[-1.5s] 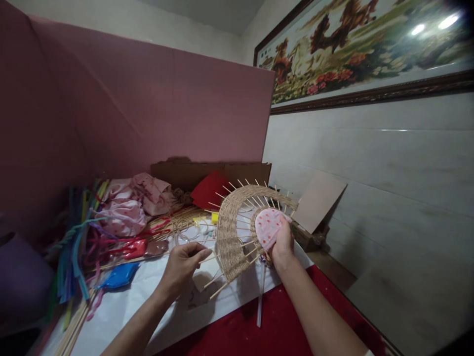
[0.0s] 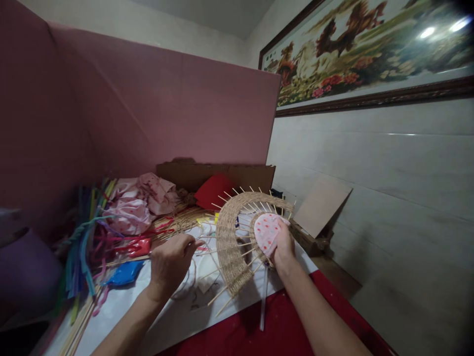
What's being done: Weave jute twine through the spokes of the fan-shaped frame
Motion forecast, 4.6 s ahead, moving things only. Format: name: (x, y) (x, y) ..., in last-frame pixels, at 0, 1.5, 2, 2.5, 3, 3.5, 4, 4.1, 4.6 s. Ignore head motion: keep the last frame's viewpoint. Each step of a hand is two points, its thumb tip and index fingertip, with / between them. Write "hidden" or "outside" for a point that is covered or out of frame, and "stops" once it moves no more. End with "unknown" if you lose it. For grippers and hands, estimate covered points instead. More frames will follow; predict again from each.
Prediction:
fan-shaped woven frame with pink dotted center: (248, 231) (239, 242) (238, 243) (236, 245) (235, 248) (235, 248) (234, 248) (234, 247) (238, 242)
left hand: (200, 243)/(193, 247) (204, 245)/(204, 247) (193, 238)/(188, 239) (192, 237)/(189, 240) (193, 240)/(190, 245) (197, 241)/(196, 244) (199, 241)/(198, 244) (200, 240)/(200, 242) (208, 246)/(210, 242)
right hand: (277, 220)/(270, 219) (268, 219)/(258, 218) (267, 220)/(258, 219) (265, 219)/(257, 220) (262, 220)/(253, 220) (260, 222)/(250, 221) (261, 222)/(250, 221) (262, 223)/(251, 221) (267, 223)/(256, 220)

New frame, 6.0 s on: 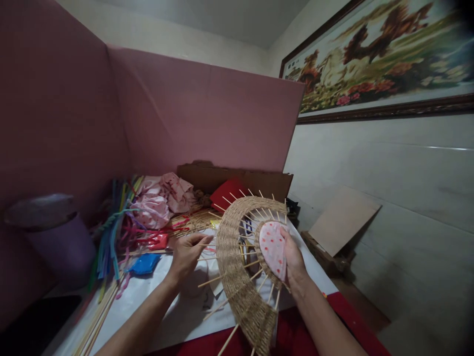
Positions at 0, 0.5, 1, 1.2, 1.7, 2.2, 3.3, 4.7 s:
fan-shaped woven frame with pink dotted center: (249, 254) (245, 260) (244, 263) (242, 264) (243, 264) (242, 265) (238, 273) (237, 277)
jute twine strand: (203, 261) (198, 260) (194, 258) (193, 258) (193, 260) (193, 261) (190, 262) (190, 258)
left hand: (212, 238)/(212, 241) (203, 235)/(200, 237) (203, 234)/(197, 237) (202, 235)/(197, 238) (204, 237)/(201, 242) (207, 238)/(205, 243) (198, 235)/(192, 239) (197, 232)/(195, 235)
right hand: (277, 231)/(266, 227) (271, 231)/(262, 230) (268, 233)/(258, 232) (267, 233)/(257, 232) (268, 232)/(256, 231) (267, 233)/(254, 233) (259, 239)/(249, 240) (257, 242)/(247, 246)

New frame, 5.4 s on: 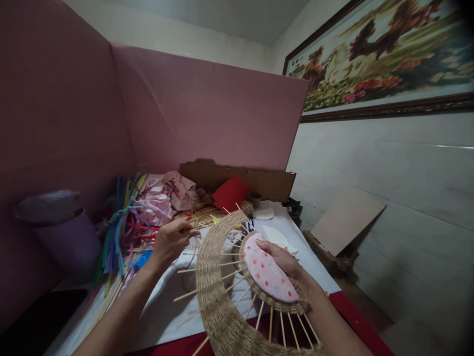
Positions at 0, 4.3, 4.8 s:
fan-shaped woven frame with pink dotted center: (238, 278) (231, 217) (212, 231)
jute twine strand: (193, 253) hidden (257, 250)
left hand: (199, 232)/(193, 233) (220, 227)/(222, 221) (188, 226)/(194, 221)

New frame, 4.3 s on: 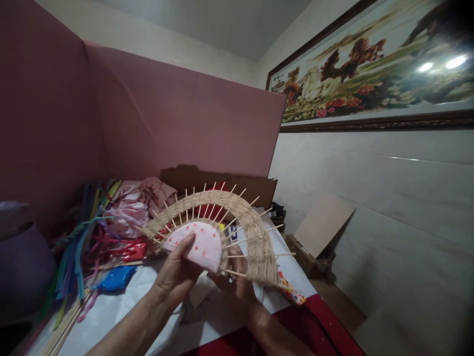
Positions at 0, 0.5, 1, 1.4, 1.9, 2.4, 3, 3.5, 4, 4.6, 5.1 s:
fan-shaped woven frame with pink dotted center: (210, 227) (189, 243) (185, 244) (184, 246) (195, 255) (182, 239) (165, 227) (169, 225) (167, 227) (180, 228) (163, 216)
jute twine strand: hidden (235, 261) (230, 251) (230, 255) (243, 262) (229, 262) (215, 268) (222, 268) (221, 273) (236, 267) (231, 263)
left hand: (198, 238)/(200, 232) (163, 239)/(171, 233) (156, 239)/(166, 232) (166, 244)/(169, 236) (176, 253)/(179, 248) (161, 240)/(163, 233) (147, 237)/(149, 229) (153, 238)/(153, 228) (150, 235)/(152, 229) (165, 243)/(167, 232) (162, 233)/(162, 225)

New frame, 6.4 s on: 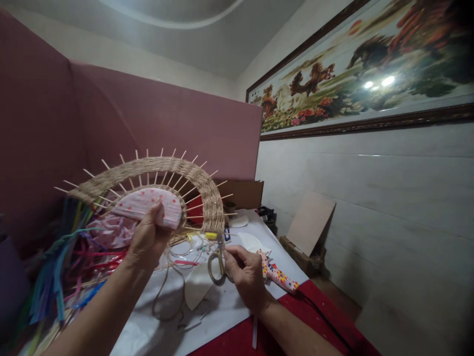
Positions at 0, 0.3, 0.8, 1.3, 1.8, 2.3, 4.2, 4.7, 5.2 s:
fan-shaped woven frame with pink dotted center: (156, 193) (156, 193) (164, 197) (171, 204) (181, 210) (189, 215) (189, 234) (187, 239) (184, 242)
jute twine strand: (223, 249) (221, 252) (226, 245) (228, 246) (228, 246) (230, 245) (231, 241) stops
left hand: (162, 204)/(161, 200) (162, 205)/(161, 199) (163, 204)/(164, 198) (169, 208)/(167, 204) (173, 211)/(174, 206) (177, 214)/(180, 209) (173, 221)/(178, 214) (168, 223)/(174, 221) (172, 227)/(175, 230)
right hand: (227, 256)/(222, 256) (225, 259)/(220, 259) (229, 247)/(225, 251) (235, 247)/(233, 248) (233, 246)/(230, 250) (232, 245)/(230, 250) (235, 241)/(233, 246) (238, 241)/(237, 244) (240, 240)/(239, 243)

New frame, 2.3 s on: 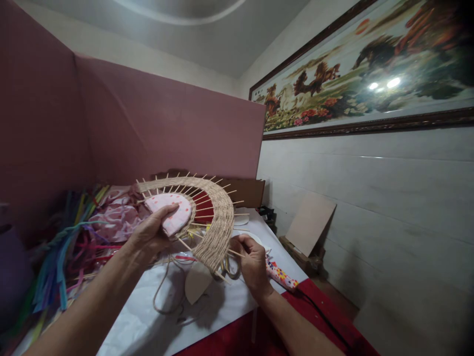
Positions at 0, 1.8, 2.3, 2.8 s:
fan-shaped woven frame with pink dotted center: (191, 211) (191, 229) (188, 234) (186, 237)
left hand: (180, 209)/(183, 205) (175, 216)/(180, 209) (171, 218)/(176, 216) (175, 222)/(177, 225)
right hand: (233, 241)/(231, 246) (237, 238)/(234, 242) (239, 237)/(239, 240) (241, 236)/(241, 239)

